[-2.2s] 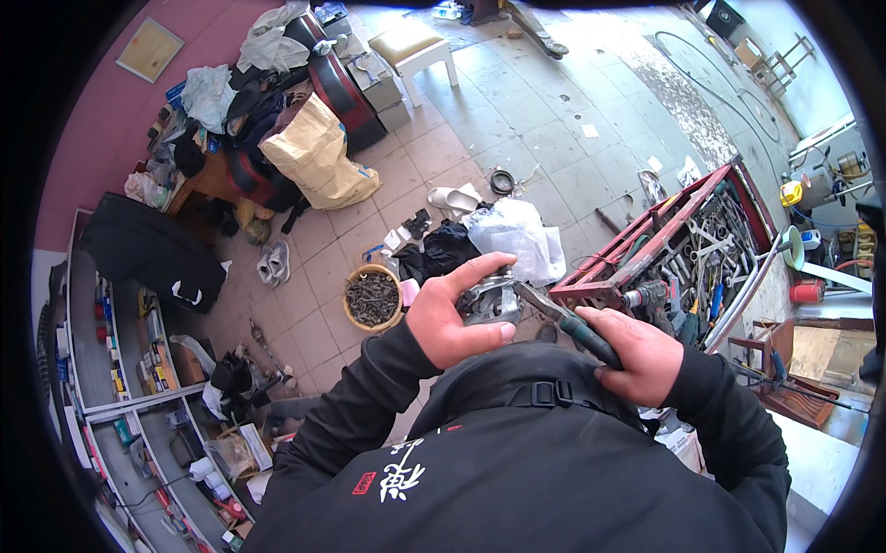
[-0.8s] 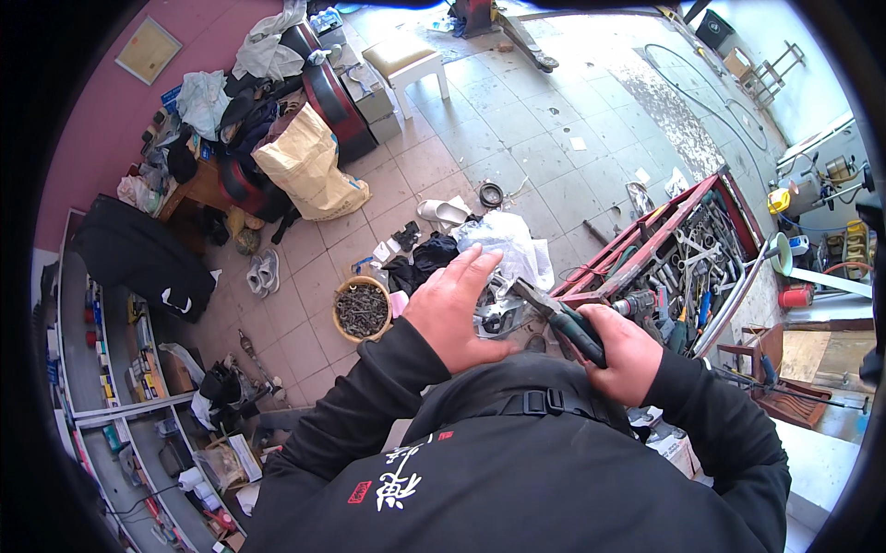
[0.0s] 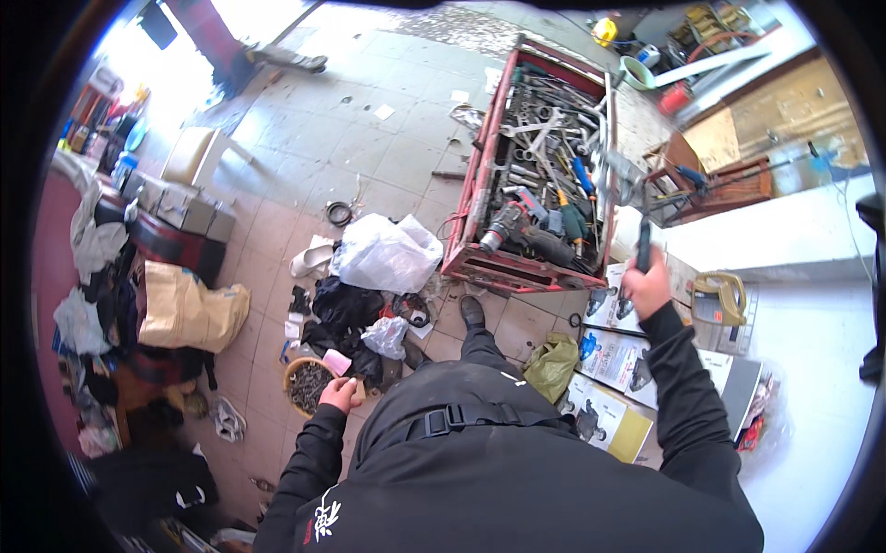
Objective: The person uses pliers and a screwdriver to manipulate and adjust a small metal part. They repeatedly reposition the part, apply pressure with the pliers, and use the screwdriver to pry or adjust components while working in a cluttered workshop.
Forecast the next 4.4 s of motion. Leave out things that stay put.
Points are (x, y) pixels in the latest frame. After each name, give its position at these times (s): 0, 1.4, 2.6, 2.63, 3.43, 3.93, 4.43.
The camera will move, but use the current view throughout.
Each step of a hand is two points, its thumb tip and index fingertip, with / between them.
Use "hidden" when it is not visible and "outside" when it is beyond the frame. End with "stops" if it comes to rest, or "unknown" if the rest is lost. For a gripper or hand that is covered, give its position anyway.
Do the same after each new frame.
green-handled pliers: (644, 238) (605, 293) (501, 299) (498, 301) (455, 320) (440, 328) (439, 371)
silver metal bracket: (619, 171) (580, 263) (493, 241) (489, 243) (461, 259) (445, 261) (453, 315)
long green-handled screwdriver: hidden hidden hidden hidden (600, 277) (553, 304) (541, 351)
left hand: (352, 378)/(350, 379) (459, 328)/(450, 338) (497, 339)/(479, 311) (495, 341)/(477, 313) (449, 363)/(431, 331) (427, 372)/(406, 343) (435, 405)/(406, 381)
right hand: (625, 271)/(631, 252) (598, 322)/(605, 305) (572, 220)/(575, 213) (570, 220)/(573, 214) (628, 294)/(628, 273) (592, 319)/(597, 303) (573, 372)/(587, 356)

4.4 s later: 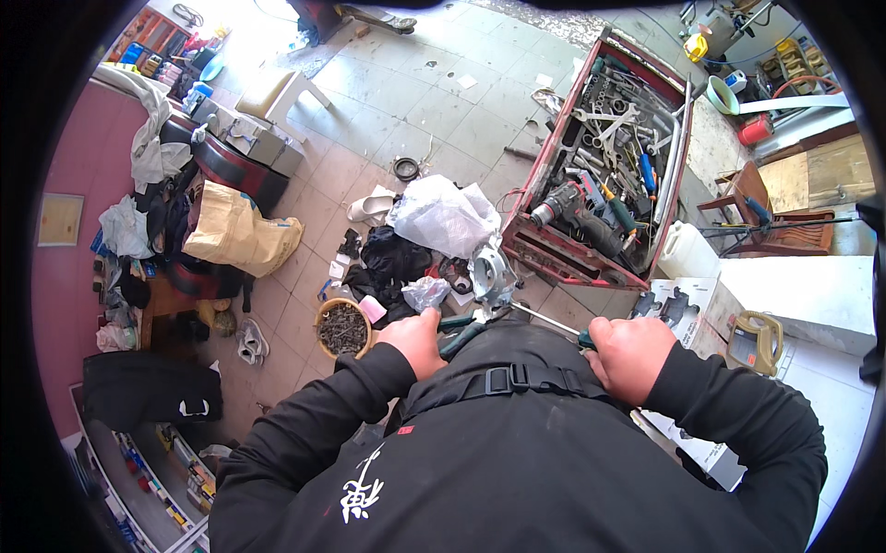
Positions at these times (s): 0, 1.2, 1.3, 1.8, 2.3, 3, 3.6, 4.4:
green-handled pliers: (462, 328) (487, 272) (490, 291) (490, 292) (485, 294) (477, 307) (477, 316) (475, 342)
silver metal bracket: (490, 276) (535, 220) (536, 238) (525, 239) (516, 240) (518, 252) (521, 261) (510, 290)
long green-handled screwdriver: (565, 329) (595, 301) (596, 320) (609, 307) (603, 307) (606, 283) (603, 282) (582, 290)
left hand: (449, 360)/(428, 330) (453, 301)/(450, 270) (459, 318)/(454, 286) (462, 325)/(453, 299) (458, 328)/(447, 303) (454, 338)/(448, 307) (452, 346)/(447, 314) (462, 375)/(457, 355)
right hand: (592, 359)/(609, 347) (601, 329)/(623, 328) (598, 343)/(619, 342) (632, 332)/(647, 324) (629, 331)/(641, 322) (629, 299)/(648, 283) (622, 295)/(639, 277) (596, 276)/(613, 273)

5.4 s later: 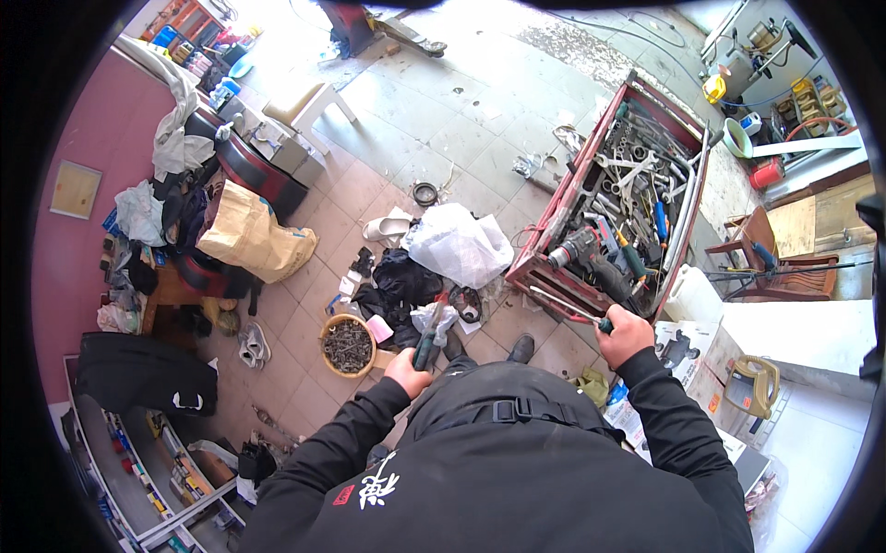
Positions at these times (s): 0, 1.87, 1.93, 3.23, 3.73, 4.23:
green-handled pliers: (428, 339) (421, 91) (426, 84) (505, 88) (527, 109) (521, 99)
silver metal bracket: (536, 170) (536, 170) (536, 170) (523, 183) (516, 144) (519, 106)
long green-handled screwdriver: (581, 314) (657, 159) (656, 148) hidden hidden hidden
left hand: (428, 377)/(420, 363) (409, 104)/(402, 99) (414, 91)/(410, 87) (493, 89)/(494, 88) (515, 104)/(521, 106) (510, 98)/(513, 102)
right hand: (596, 325)/(610, 323) (651, 168)/(660, 180) (641, 151)/(651, 160) (531, 189)/(526, 196) (523, 146)/(526, 150) (535, 129)/(538, 129)

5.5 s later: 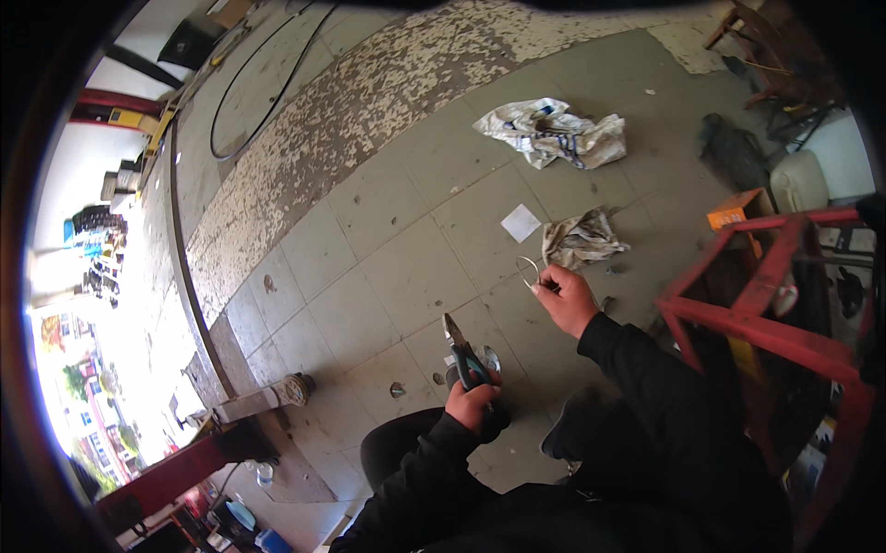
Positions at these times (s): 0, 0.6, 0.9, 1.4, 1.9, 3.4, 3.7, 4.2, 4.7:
green-handled pliers: (464, 357) (415, 511) outside hidden hidden hidden hidden hidden hidden
silver metal bracket: (487, 365) (426, 452) (523, 438) (699, 548) hidden hidden hidden hidden hidden
thin metal ring: (529, 272) (713, 533) outside outside outside (840, 454) (817, 490) hidden hidden
left hand: (493, 391)/(495, 379) (433, 552)/(458, 527) outside unknown
right hand: (536, 288)/(545, 290) (715, 534)/(708, 539) outside outside outside unknown

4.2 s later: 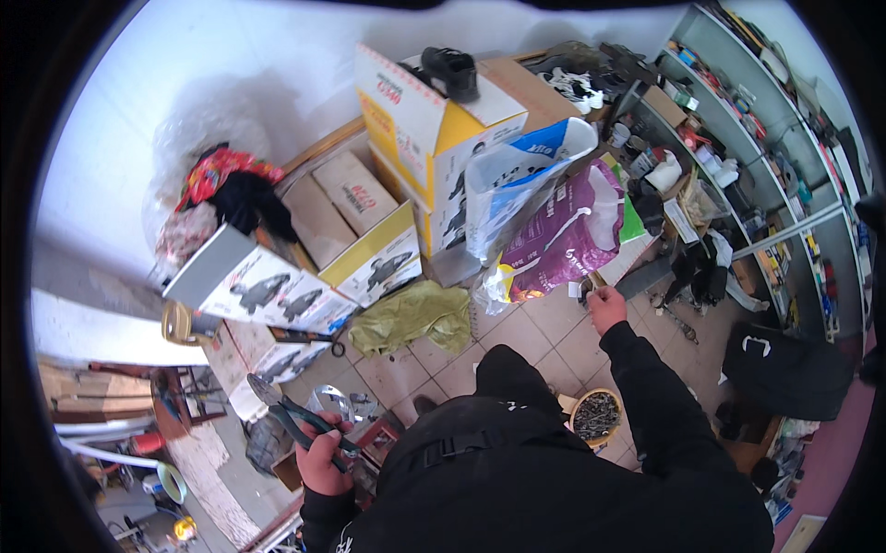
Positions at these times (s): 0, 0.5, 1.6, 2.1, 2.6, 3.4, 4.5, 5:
green-handled pliers: (293, 416) (374, 328) (432, 273) (447, 285) (359, 464) outside outside outside
silver metal bracket: (343, 406) (436, 312) (495, 254) (505, 237) (405, 377) (319, 523) (327, 535) (381, 529)
purple plastic sack: (565, 238) (572, 228) (577, 228) (586, 190) hidden hidden hidden hidden
left hand: (331, 437)/(334, 421) (413, 319)/(416, 315) (479, 264)/(479, 259) (496, 270)/(487, 258) (409, 455)/(384, 430) outside/(364, 550) (350, 551)/(346, 536) (397, 517)/(394, 522)
right hand: (587, 292)/(590, 294) (621, 222)/(620, 228) (609, 240)/(612, 242) (562, 237)/(552, 222) (422, 343)/(393, 335) (297, 501)/(255, 489) (311, 530)/(294, 536) (341, 524)/(330, 520)

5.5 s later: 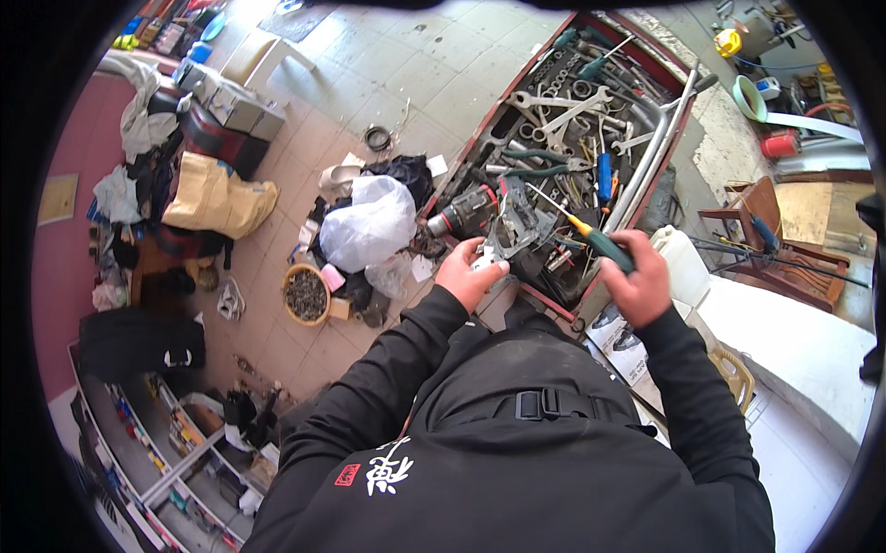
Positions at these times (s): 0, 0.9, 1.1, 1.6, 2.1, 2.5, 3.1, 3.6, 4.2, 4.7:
green and yellow screwdriver: (587, 232) (562, 273) (567, 272) (556, 276) (555, 272) (553, 273) (561, 271) (565, 281) (554, 273) (561, 267)
right hand: (607, 260)/(613, 239) (593, 298)/(594, 273) (598, 297)/(599, 272) (583, 307)/(587, 283) (591, 297)/(587, 270) (586, 304)/(586, 276) (595, 299)/(584, 270) (587, 303)/(571, 278) (591, 301)/(567, 275) (589, 277)/(574, 273)

